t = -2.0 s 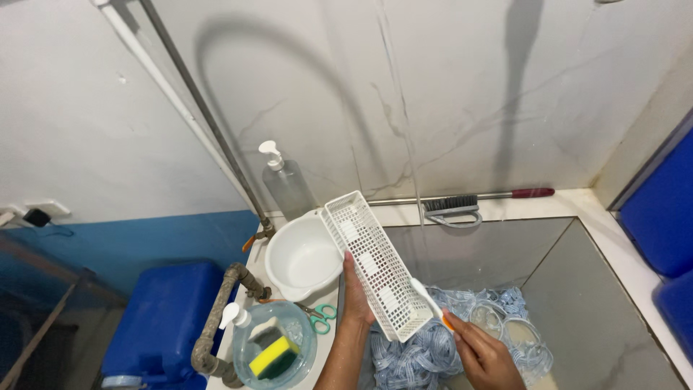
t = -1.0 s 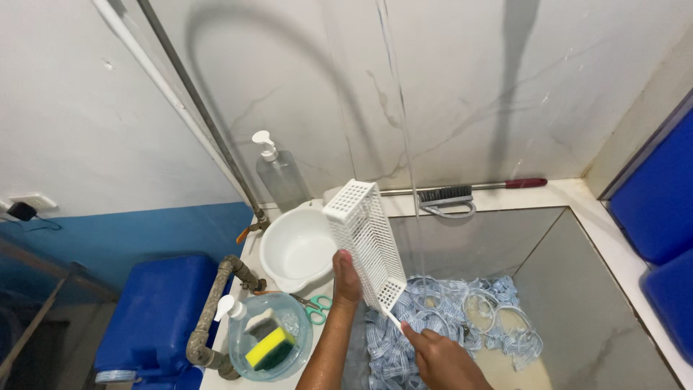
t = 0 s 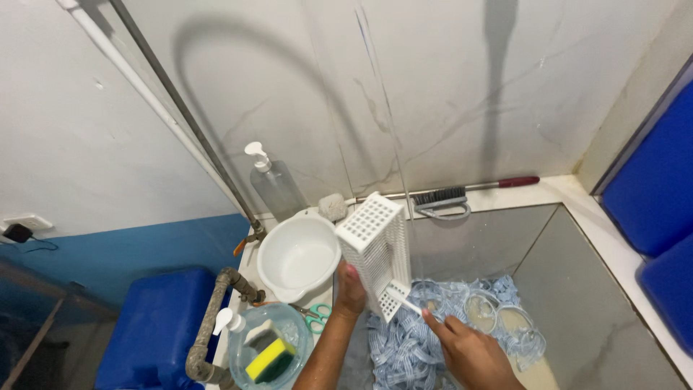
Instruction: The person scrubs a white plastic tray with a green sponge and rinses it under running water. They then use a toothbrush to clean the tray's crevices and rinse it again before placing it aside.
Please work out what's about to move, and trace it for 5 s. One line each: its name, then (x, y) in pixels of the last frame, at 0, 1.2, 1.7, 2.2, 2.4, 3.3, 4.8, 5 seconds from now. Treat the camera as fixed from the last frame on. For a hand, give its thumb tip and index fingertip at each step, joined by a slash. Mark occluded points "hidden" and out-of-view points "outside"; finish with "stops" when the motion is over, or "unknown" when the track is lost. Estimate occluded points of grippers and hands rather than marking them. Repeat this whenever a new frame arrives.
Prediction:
white perforated plastic tray: (376, 256) (377, 256) (359, 248) (385, 253) (378, 253) (377, 243) (438, 276) (446, 282)
white and orange toothbrush: (412, 307) (423, 303) (449, 283) (443, 275) (444, 302) (462, 303) (477, 217) (477, 205)
left hand: (355, 271)/(376, 239) (351, 264)/(375, 251) (314, 248)/(353, 223) (381, 259)/(396, 253) (387, 257)/(395, 252) (385, 245)/(395, 235) (412, 283)/(406, 257) (423, 286)/(411, 256)
right hand: (451, 341)/(429, 310) (459, 330)/(434, 305) (451, 307)/(442, 302) (442, 298)/(445, 272) (460, 320)/(453, 295) (474, 326)/(471, 302) (465, 242)/(477, 215) (461, 231)/(458, 224)

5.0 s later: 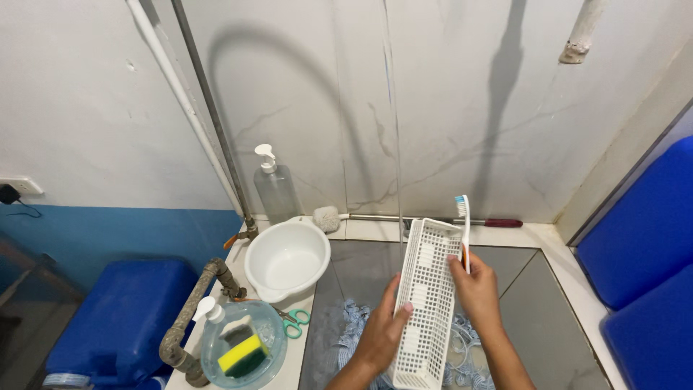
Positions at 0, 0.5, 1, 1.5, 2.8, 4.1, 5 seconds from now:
white perforated plastic tray: (429, 303) (420, 318) (471, 315) (489, 311) (436, 296) (433, 323) (422, 307)
white and orange toothbrush: (466, 235) (494, 335) hidden hidden hidden hidden hidden
dark green scouring pad: hidden hidden outside (561, 380) (454, 309) (457, 259) (446, 242)
left hand: (408, 303)/(399, 274) (401, 265)/(438, 282) (450, 261)/(490, 279) (467, 254)/(504, 276) (422, 251)/(450, 260) (427, 282)/(441, 292) (419, 266)/(428, 275)
right hand: (448, 257)/(446, 251) (512, 352)/(505, 339) outside (584, 387)/(576, 385) (466, 336)/(459, 319) (462, 247)/(465, 241) (441, 248)/(448, 237)

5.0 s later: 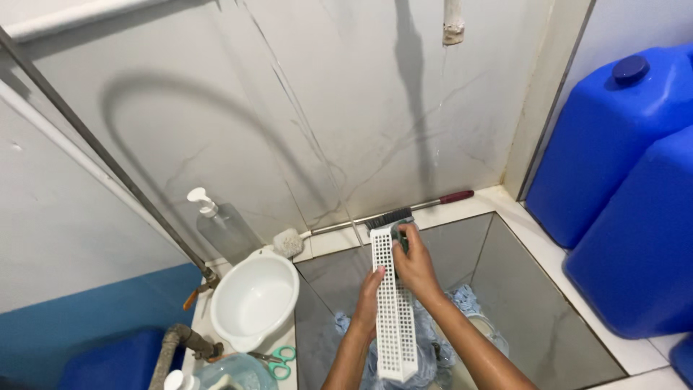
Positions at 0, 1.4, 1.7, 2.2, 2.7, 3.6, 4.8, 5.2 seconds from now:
white perforated plastic tray: (394, 305) (367, 298) (379, 286) (380, 302) (381, 286) (379, 292) (390, 335) (393, 296)
dark green scouring pad: (400, 236) (364, 254) (386, 254) (388, 291) (363, 318) hidden (410, 304) (415, 294)
left hand: (381, 267)/(392, 272) (355, 260)/(355, 263) (363, 249)/(369, 253) (351, 293)/(351, 316) (344, 300)/(344, 325) (352, 309)/(356, 330) (348, 325)/(349, 353) (361, 309)/(362, 335)
right hand: (396, 243)/(400, 231) (361, 246)/(346, 247) (374, 240)/(367, 235) (398, 311)/(384, 291) (384, 312)/(372, 303) (362, 314)/(361, 316) (403, 279)/(411, 298) (372, 297)/(379, 318)

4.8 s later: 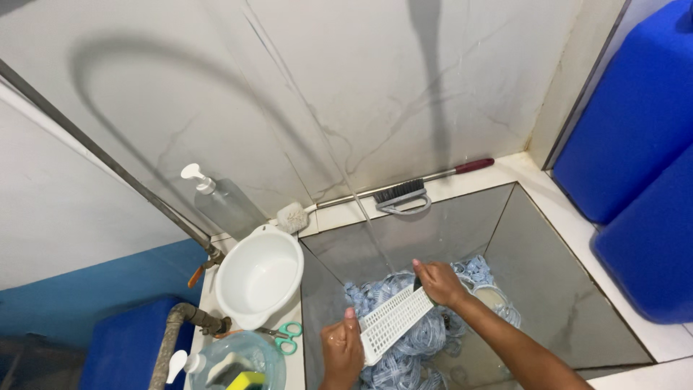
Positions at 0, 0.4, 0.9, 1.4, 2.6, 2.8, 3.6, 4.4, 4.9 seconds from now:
white perforated plastic tray: (395, 320) (399, 279) (414, 278) (383, 300) (343, 328) (335, 323) (385, 298) (420, 281) (416, 283)
dark green scouring pad: (418, 284) (423, 274) (428, 262) (434, 250) (385, 288) hidden hidden hidden hidden
left hand: (351, 310)/(353, 338) (365, 293)/(366, 319) (356, 289)/(365, 312) (305, 286)/(314, 313) (356, 277)/(369, 278) (352, 280)/(366, 283) (355, 270)/(372, 292) (350, 293)/(366, 318) (357, 292)/(369, 312)
right hand: (411, 258)/(418, 277) (378, 278)/(385, 298) (360, 288)/(367, 310) (434, 221)/(427, 244) (369, 267)/(378, 289) (369, 268)/(370, 277) (390, 257)/(392, 284) (370, 286)/(381, 309) (366, 290)/(376, 308)

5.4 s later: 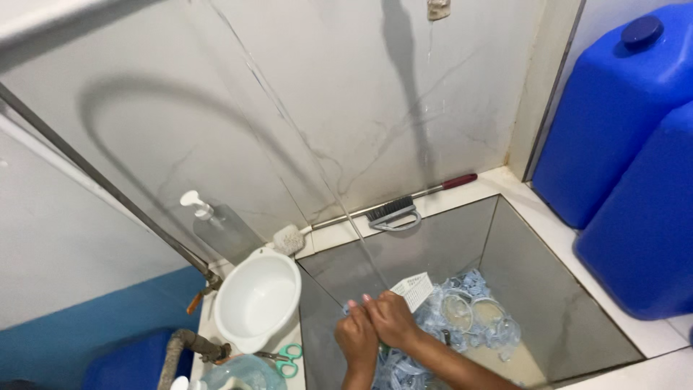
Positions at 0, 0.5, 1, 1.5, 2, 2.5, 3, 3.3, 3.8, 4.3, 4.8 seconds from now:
white perforated plastic tray: (409, 292) (409, 292) (368, 309) (380, 314) (382, 310) (355, 314) (344, 311) (341, 305) (363, 317) (364, 286) (371, 303)
dark green scouring pad: hidden hidden (407, 293) (415, 263) (403, 306) (352, 280) (357, 333) (345, 300) (342, 281) (340, 263) (344, 268)
left hand: (352, 300)/(365, 322) (343, 303)/(359, 324) (357, 294)/(359, 298) (361, 280)/(370, 299) (363, 283)/(374, 304) (310, 272)/(330, 265) (298, 273)/(329, 266) (302, 268)/(331, 262) (307, 265)/(334, 264) (334, 266)/(337, 257) (332, 276)/(357, 265)
right hand: (365, 299)/(374, 313) (368, 299)/(381, 313) (384, 256)/(406, 276) (398, 235)/(393, 267) (368, 272)/(394, 293) (355, 297)/(361, 276) (349, 350)/(341, 309) (350, 321)/(344, 288) (364, 259)/(357, 252) (350, 285)/(347, 272) (350, 289)/(343, 264)

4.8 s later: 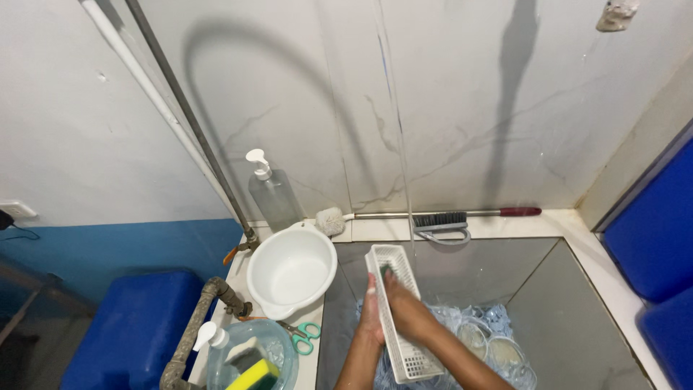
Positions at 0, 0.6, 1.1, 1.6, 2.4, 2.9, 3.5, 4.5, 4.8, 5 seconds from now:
white perforated plastic tray: (403, 314) (395, 311) (385, 292) (407, 305) (400, 325) (402, 324) (412, 283) (402, 272) (419, 295) (415, 293)
dark green scouring pad: (387, 272) (382, 265) (405, 275) (389, 224) stops
left hand: (370, 275)/(397, 272) (365, 272)/(391, 270) (351, 259)/(382, 255) (386, 278)/(385, 269) (386, 280)/(391, 280) (388, 279)/(392, 276) (400, 258)/(396, 246) (383, 255)/(379, 243) (407, 264)/(408, 255) (407, 254)/(410, 252)
right hand: (388, 295)/(386, 267) (380, 294)/(379, 268) (417, 271)/(405, 264) (410, 230)/(399, 228) (412, 239)/(417, 248) (412, 226)/(407, 239) (413, 235)/(410, 243) (410, 226)/(407, 237) stops

